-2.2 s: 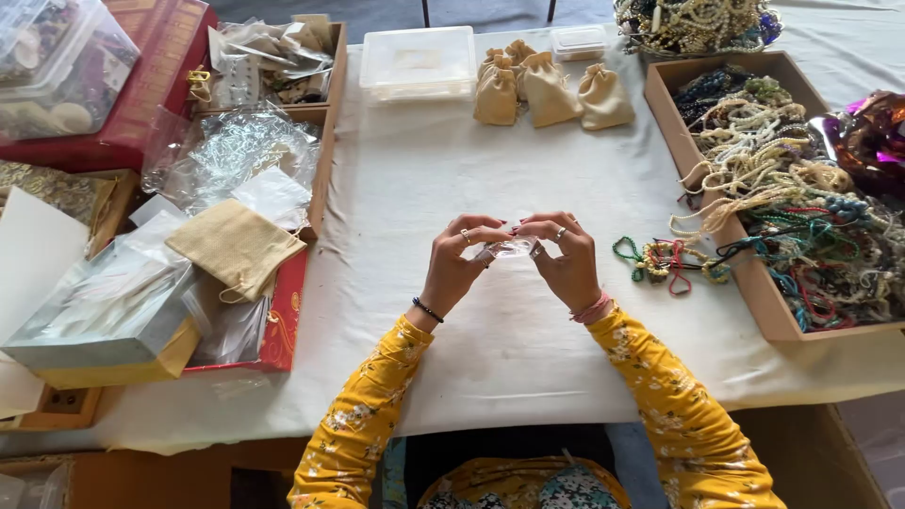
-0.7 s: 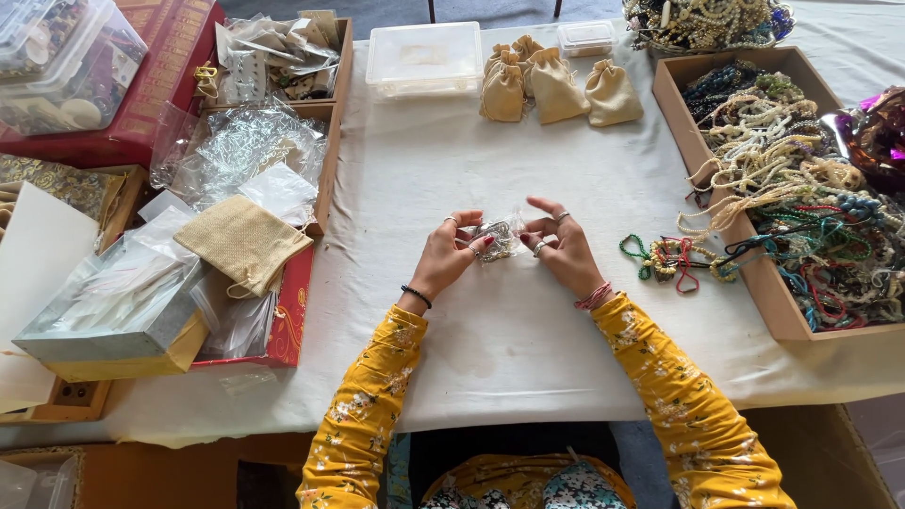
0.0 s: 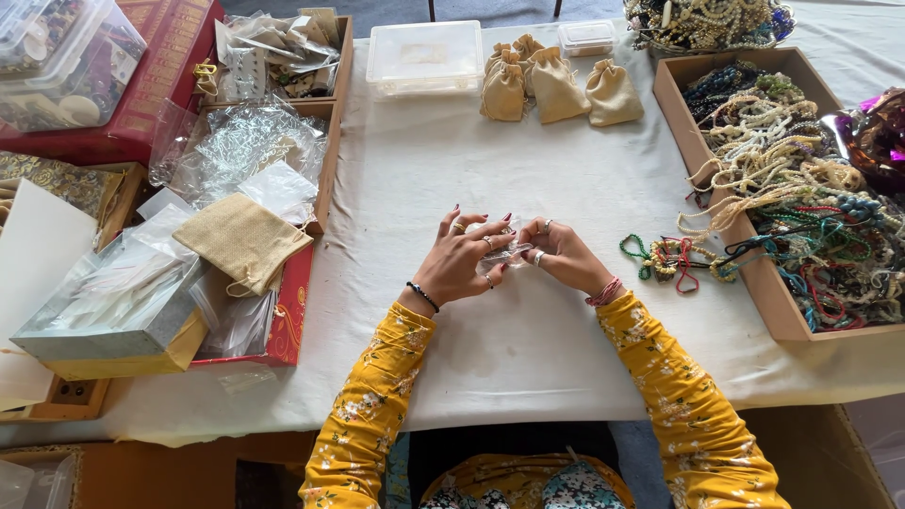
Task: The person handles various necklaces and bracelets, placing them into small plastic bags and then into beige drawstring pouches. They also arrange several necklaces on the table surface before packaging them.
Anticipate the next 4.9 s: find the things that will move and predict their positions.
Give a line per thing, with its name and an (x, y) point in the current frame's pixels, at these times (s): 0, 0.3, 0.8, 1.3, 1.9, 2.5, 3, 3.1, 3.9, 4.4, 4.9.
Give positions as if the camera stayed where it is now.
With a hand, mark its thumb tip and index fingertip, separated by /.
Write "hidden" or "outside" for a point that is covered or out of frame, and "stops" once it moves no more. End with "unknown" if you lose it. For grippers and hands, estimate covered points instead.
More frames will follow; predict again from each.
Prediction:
small clear plastic bag of beaded jewelry: (503, 249) (505, 243) (502, 246) (500, 243) (507, 234) (506, 246) (523, 236) (524, 234) (540, 224) (541, 220) (513, 239)
beige drawstring pouch: (242, 240) (242, 240) (242, 240) (242, 240) (242, 240) (242, 240) (242, 240) (242, 240) (456, 269) (455, 260) (464, 264)
left hand: (499, 270)/(511, 239) (501, 247)/(507, 235) (492, 240)/(500, 212) (478, 217)/(493, 220) (498, 236)/(500, 233) (496, 226)/(493, 228) (417, 204)/(413, 204) (326, 210)/(316, 199) (481, 238)/(467, 243) (486, 244)/(482, 242) (492, 238)/(488, 238)
right hand: (526, 253)/(522, 245) (525, 237)/(520, 234) (517, 247)/(508, 234) (516, 244)/(513, 230) (525, 239)/(516, 233) (522, 246)/(507, 233) (534, 233)/(522, 223) (535, 232)/(523, 220) (551, 224)/(540, 210) (549, 224)/(538, 210) (527, 246)/(511, 229)

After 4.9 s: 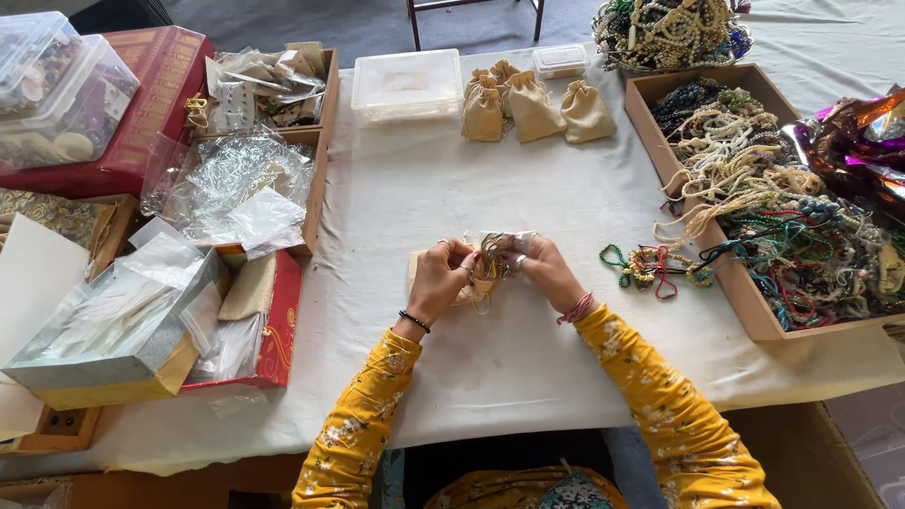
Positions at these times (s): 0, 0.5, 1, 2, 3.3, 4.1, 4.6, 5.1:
beige drawstring pouch: (450, 280) (428, 246) (440, 248) (449, 232) (471, 314) (467, 313) (473, 311) (478, 278)
left hand: (475, 254)/(472, 255) (475, 247)/(471, 249) (483, 254)/(479, 251) (489, 256)/(486, 250) (485, 293)/(486, 291) (475, 248)/(494, 252) (487, 268)/(494, 273) (435, 222)/(458, 224)
right hand: (510, 261)/(493, 245) (494, 278)/(483, 254) (496, 277)/(479, 270) (518, 250)/(498, 255) (511, 275)/(502, 265) (501, 294)/(492, 284) (504, 309)/(496, 294) (523, 246)/(512, 230)

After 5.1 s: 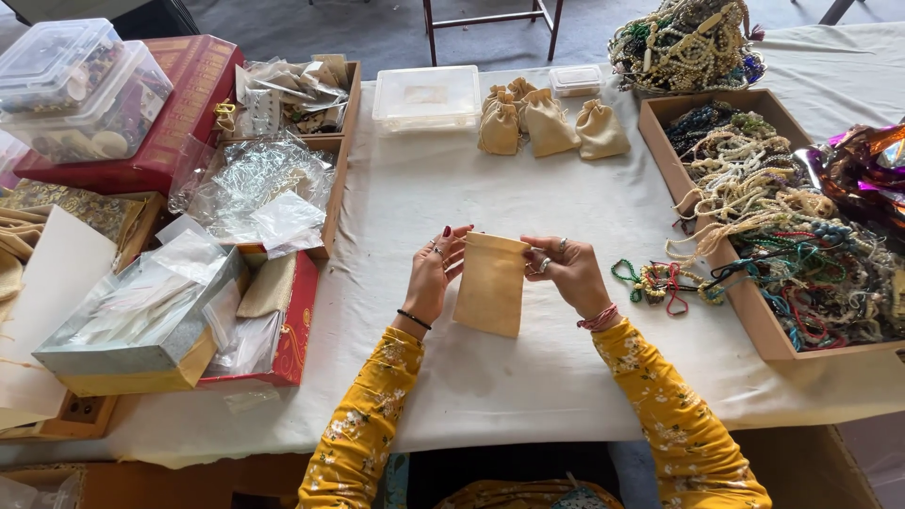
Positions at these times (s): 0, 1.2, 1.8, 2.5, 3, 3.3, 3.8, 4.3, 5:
beige drawstring pouch: (491, 284) (553, 142) (537, 128) (539, 118) stops
short dark bead strand: hidden hidden hidden hidden hidden hidden hidden (703, 38) (530, 248)
left hand: (448, 230)/(470, 232) (472, 243)/(457, 227) (491, 254)/(476, 237) (463, 232)/(443, 215) (491, 249)/(488, 233) (516, 267)/(506, 243) (515, 264)/(506, 242) (512, 255)/(507, 236) (510, 261)/(511, 245)
right hand: (533, 255)/(523, 239) (574, 156)/(574, 129) (529, 158)/(553, 119) (521, 197)/(557, 157) (724, 149)/(728, 131) (739, 157)/(738, 146) (689, 111)/(692, 84) (731, 15)/(724, 12) (540, 235)/(528, 226)

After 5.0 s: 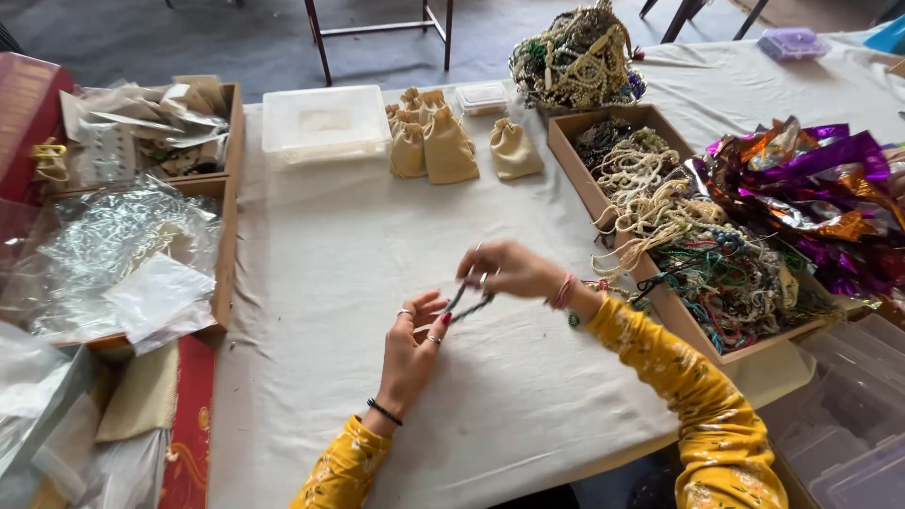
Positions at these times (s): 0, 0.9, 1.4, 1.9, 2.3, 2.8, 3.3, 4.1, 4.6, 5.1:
short dark bead strand: (465, 301) (603, 146) hidden hidden hidden hidden hidden hidden hidden hidden
bunch of blue-green bead strands: hidden hidden (728, 237) (729, 199) (719, 214) (719, 214) hidden hidden hidden hidden
gray bead necklace: hidden hidden hidden hidden hidden hidden (774, 223) (449, 315) (417, 320) (418, 322)
cream bead necklace with round pendant: hidden hidden hidden hidden hidden hidden (737, 224) (474, 300) (491, 288) (563, 266)
left hand: (445, 318)/(444, 299) (466, 329)/(447, 290) (468, 330)/(445, 290) (471, 330)/(445, 289) (471, 328)/(444, 288) (471, 330)/(445, 288) (477, 331)/(457, 292) (413, 293)/(436, 299) (373, 293)/(388, 305) (415, 305)/(400, 314)
right hand: (474, 286)/(460, 277) (593, 131)/(594, 122) (729, 245)/(731, 214) (761, 187)/(756, 172) (802, 284)/(816, 275) (816, 256)/(826, 253) (811, 179)/(775, 185) (502, 269)/(487, 260) (528, 241)/(523, 242) (619, 189)/(614, 186)

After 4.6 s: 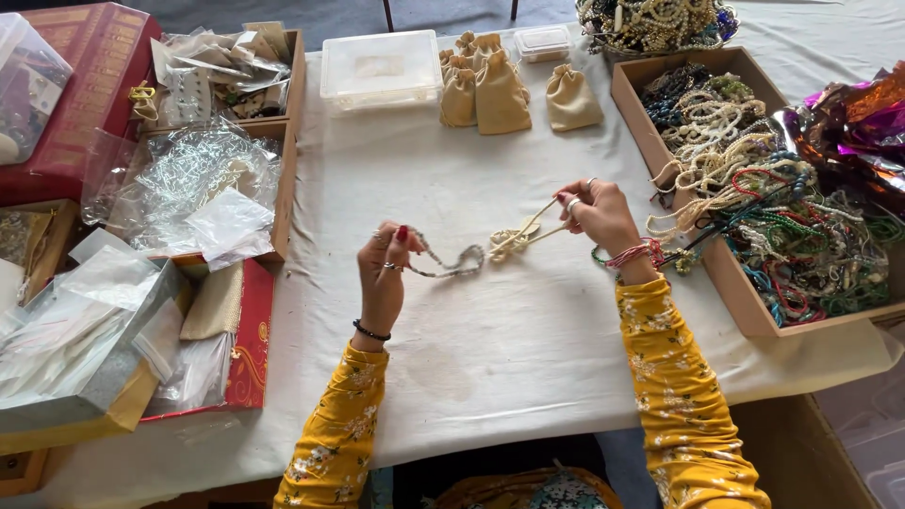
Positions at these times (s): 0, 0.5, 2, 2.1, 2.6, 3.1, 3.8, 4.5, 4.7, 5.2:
cream bead necklace with round pendant: (518, 236) (593, 217) (603, 215) stops
white bead necklace: hidden hidden hidden hidden (720, 121) (762, 96) (447, 229) (459, 264) (456, 260) (453, 260)
left hand: (403, 232)/(417, 246) (443, 249)/(429, 257) (411, 252)/(396, 226) (437, 262)/(429, 229) (462, 283)/(466, 240) (463, 283)/(462, 237) (405, 233)/(419, 242) (411, 252)/(409, 254) (406, 246)/(404, 245) (400, 241)/(394, 235)
right hand: (562, 194)/(557, 196) (663, 139)/(658, 136) (534, 210)/(539, 197) (629, 130)/(631, 132) (728, 111)/(733, 112) (798, 27)/(788, 22) (524, 225)/(506, 215) (518, 238)/(518, 238) (516, 236)/(515, 237) (517, 233)/(513, 232)

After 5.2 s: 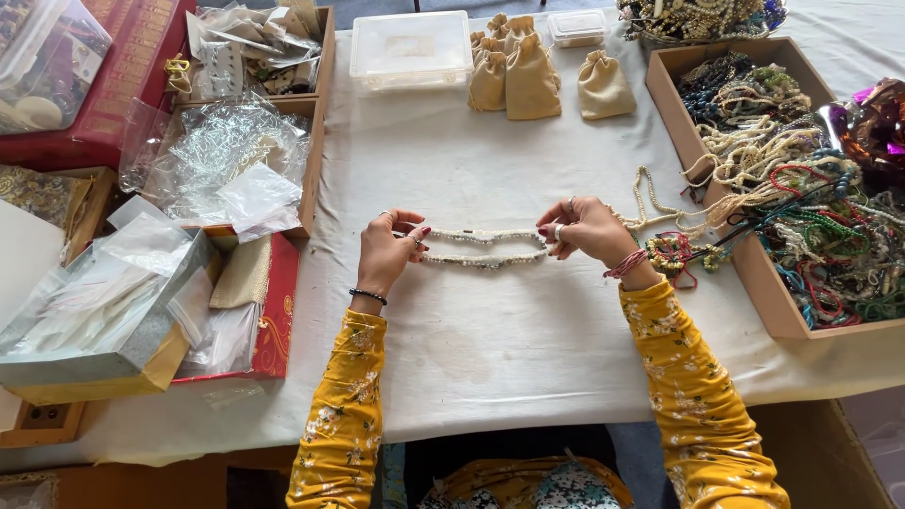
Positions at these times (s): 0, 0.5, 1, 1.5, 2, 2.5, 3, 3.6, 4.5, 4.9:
white bead necklace: (482, 247) (488, 247) (481, 279) stops
thin cream bead necklace: hidden hidden hidden hidden (730, 140) (781, 117) (506, 273) (483, 298) (480, 305) (480, 305)
left hand: (427, 227)/(421, 222) (428, 232)/(426, 222) (422, 277)/(415, 272) (416, 235)/(401, 235) (417, 225)/(400, 213) (428, 224)/(410, 204) (489, 271)/(490, 244) (424, 283)/(418, 279) (441, 263)/(421, 249) (450, 286)/(428, 252)
right hand: (545, 224)/(541, 223) (543, 230)/(541, 227) (544, 270)/(542, 266) (533, 230)/(541, 225) (742, 134)/(742, 132) (823, 45)/(829, 47) (546, 218)/(532, 205) (547, 283)/(544, 273) (524, 253)/(530, 240) (515, 270)/(516, 254)

